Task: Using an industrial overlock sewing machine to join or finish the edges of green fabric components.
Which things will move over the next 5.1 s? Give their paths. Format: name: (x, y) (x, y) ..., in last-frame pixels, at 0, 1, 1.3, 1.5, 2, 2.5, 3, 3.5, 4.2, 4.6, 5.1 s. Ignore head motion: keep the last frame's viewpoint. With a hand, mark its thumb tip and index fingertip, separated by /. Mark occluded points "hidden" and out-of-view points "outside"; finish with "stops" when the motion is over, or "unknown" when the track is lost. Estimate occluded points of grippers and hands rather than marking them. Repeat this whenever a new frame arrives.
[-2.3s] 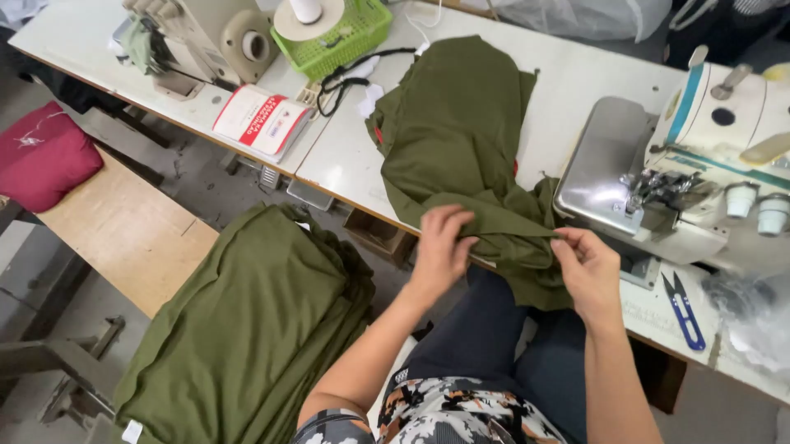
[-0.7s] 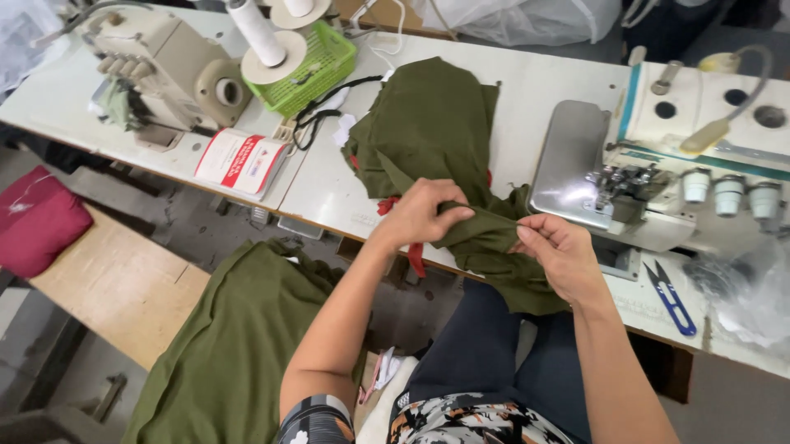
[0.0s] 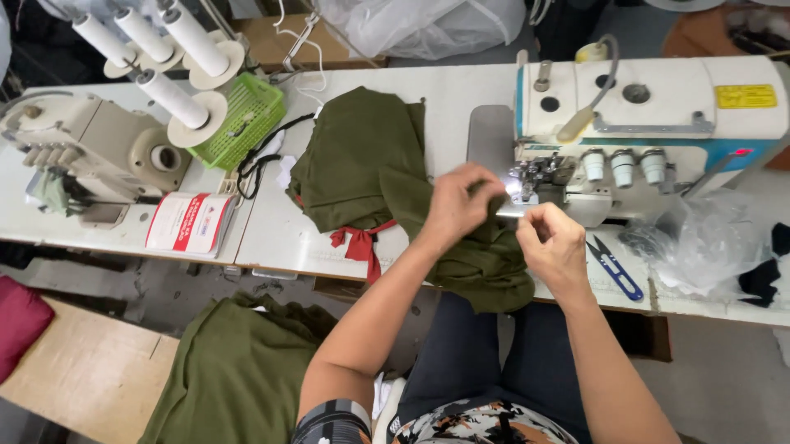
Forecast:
olive green garment: (475, 257) (479, 257) (476, 259) (474, 259) (471, 261) (475, 267) (475, 262) (473, 246) (487, 239) (489, 243) (490, 245)
left hand: (504, 182)/(504, 187) (494, 185)/(497, 193) (483, 188)/(486, 194) (482, 192)/(484, 197) (485, 212)/(483, 206) (486, 218)/(490, 216) (475, 221)/(472, 218) (482, 181)/(486, 175) (511, 156)/(512, 143) (514, 170)/(506, 160) (518, 167)/(510, 163)
right hand: (522, 220)/(520, 227) (507, 211)/(503, 203) (497, 212)/(494, 205) (490, 216)/(488, 209) (491, 211)/(487, 212) (484, 225)/(484, 206) (490, 224)/(490, 222) (515, 224)/(509, 225) (535, 210)/(537, 220) stops

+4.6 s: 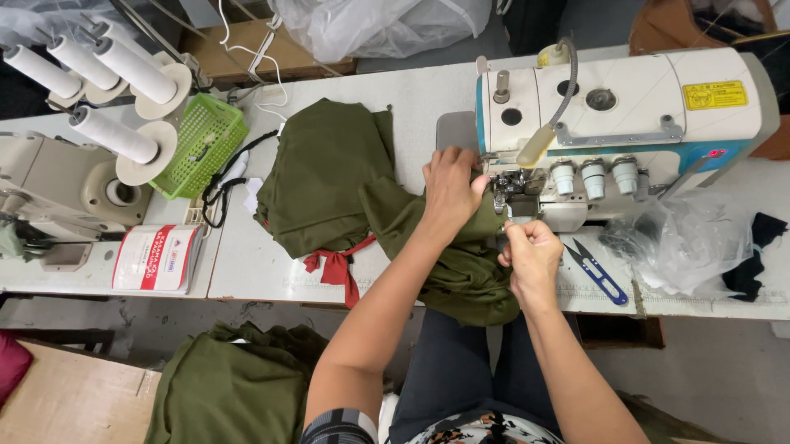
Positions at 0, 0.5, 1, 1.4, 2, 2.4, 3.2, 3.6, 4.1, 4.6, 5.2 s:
olive green garment: (463, 261) (464, 265) (452, 243) (454, 243) (450, 250) (447, 253) (427, 254) (430, 267) (412, 275) (402, 265) (390, 267)
blue thread snips: (596, 271) (596, 271) (596, 271) (596, 271) (596, 271) (586, 266) (501, 204) (568, 256) (590, 277) stops
left hand: (483, 183)/(473, 174) (487, 180)/(478, 176) (485, 238)/(497, 231) (477, 224)/(490, 227) (468, 213)/(488, 215) (462, 194)/(467, 185) (450, 212)/(450, 212) (423, 247)/(425, 243) (368, 257)/(365, 251) (393, 278)/(367, 252) (389, 265)/(389, 260)
right hand: (508, 224)/(510, 236) (511, 225)/(512, 237) (510, 222)/(512, 234) (508, 216)/(511, 231) (508, 211)/(509, 227) (576, 273)/(594, 267) (490, 214)/(493, 199) (562, 271)/(573, 252) (430, 267)/(426, 261) (404, 268)/(399, 268) (394, 270)/(390, 270)

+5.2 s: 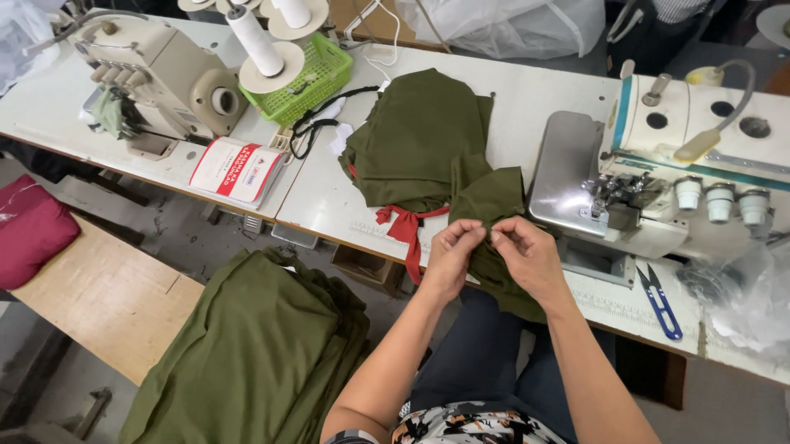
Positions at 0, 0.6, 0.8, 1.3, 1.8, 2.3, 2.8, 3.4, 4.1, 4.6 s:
olive green garment: (491, 228) (505, 193) (511, 175) (484, 243) (489, 256) (478, 244) stops
left hand: (483, 228)/(483, 225) (435, 101)/(437, 105) (471, 59)/(466, 71) (461, 226)/(456, 221) (518, 239)/(521, 221) (590, 271)/(577, 254) (621, 371)/(629, 367) (602, 398)/(613, 397) (602, 406)/(615, 407) (611, 418)/(627, 422)
right hand: (494, 232)/(490, 232) (569, 140)/(562, 138) (647, 106)/(636, 112) (523, 254)/(517, 255) (707, 442)/(710, 440) outside outside outside outside outside

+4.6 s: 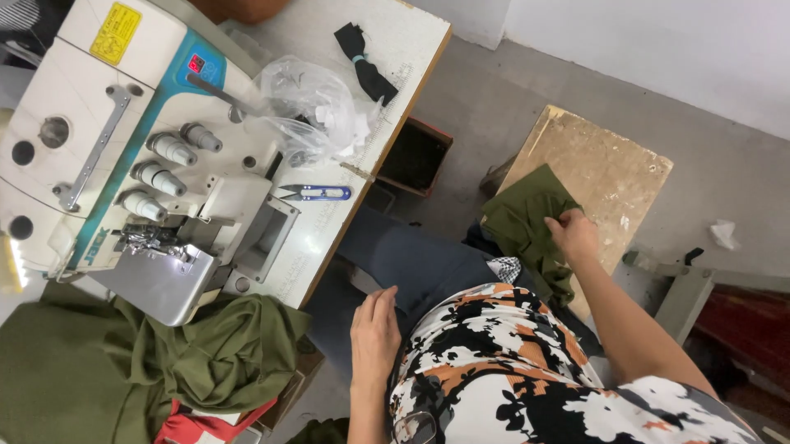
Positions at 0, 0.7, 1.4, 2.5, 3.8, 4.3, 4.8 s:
small green fabric piece: (543, 232) (523, 229) (194, 317) (151, 431) outside stops
small green fabric piece: hidden hidden hidden (474, 238) (257, 320) (244, 362) (247, 368)
left hand: (390, 303)/(395, 290) (399, 297)/(403, 284) (172, 387)/(155, 389) (169, 374)/(172, 368) (204, 373)/(193, 376) (211, 380)/(205, 373) (201, 371)/(183, 355)
right hand: (546, 217)/(563, 220) (530, 205)/(528, 191) (237, 234)/(239, 240) (464, 215)/(472, 220) (235, 339)/(235, 296) (232, 374)/(236, 370) (222, 375)/(222, 364)

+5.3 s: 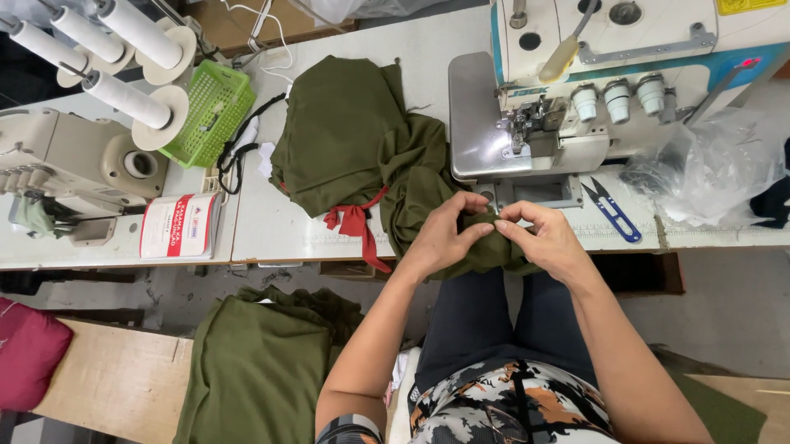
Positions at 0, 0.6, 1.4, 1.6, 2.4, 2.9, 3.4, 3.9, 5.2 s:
small green fabric piece: (481, 244) (484, 242) (489, 295) (464, 347) (480, 301) (487, 301) (462, 294) (444, 240) (473, 206)
left hand: (489, 228)/(487, 203) (490, 224)/(498, 220) (525, 317)/(522, 316) (460, 292)/(463, 289) (462, 280)/(468, 278) (477, 291)/(473, 260) (458, 300)/(455, 290) (438, 204)/(433, 195) (486, 155)/(492, 154)
right hand: (501, 223)/(498, 222) (655, 322)/(648, 326) (518, 291)/(498, 263) (485, 277)/(468, 274) (477, 287)/(475, 290) (497, 277)/(483, 269) (474, 283)/(469, 282) (445, 204)/(450, 197) (506, 157)/(509, 161)

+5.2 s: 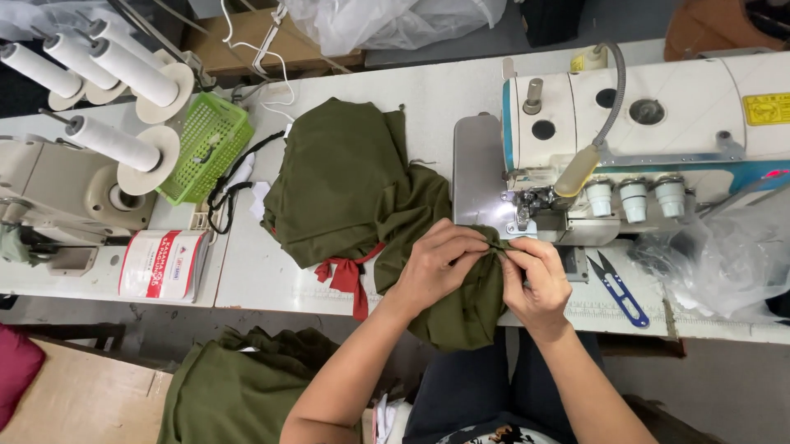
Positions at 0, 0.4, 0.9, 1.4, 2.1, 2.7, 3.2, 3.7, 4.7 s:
small green fabric piece: (467, 298) (474, 290) (475, 294) (471, 315) (473, 322) (471, 337) (447, 336) (491, 280) (494, 261)
left hand: (483, 245)/(490, 247) (495, 237)/(500, 235) (492, 237)/(497, 240) (478, 257)/(489, 253) (480, 278)/(484, 271) (469, 299)/(472, 294) (414, 297)/(422, 298) (505, 218)/(503, 220) (521, 248)/(528, 244)
right hand: (504, 245)/(507, 251) (515, 235)/(512, 244) (510, 237)/(514, 248) (497, 253)/(503, 263) (496, 277)/(498, 264) (488, 300)/(482, 301) (467, 309)/(464, 314) (529, 259)/(531, 257) (530, 238)/(531, 234)

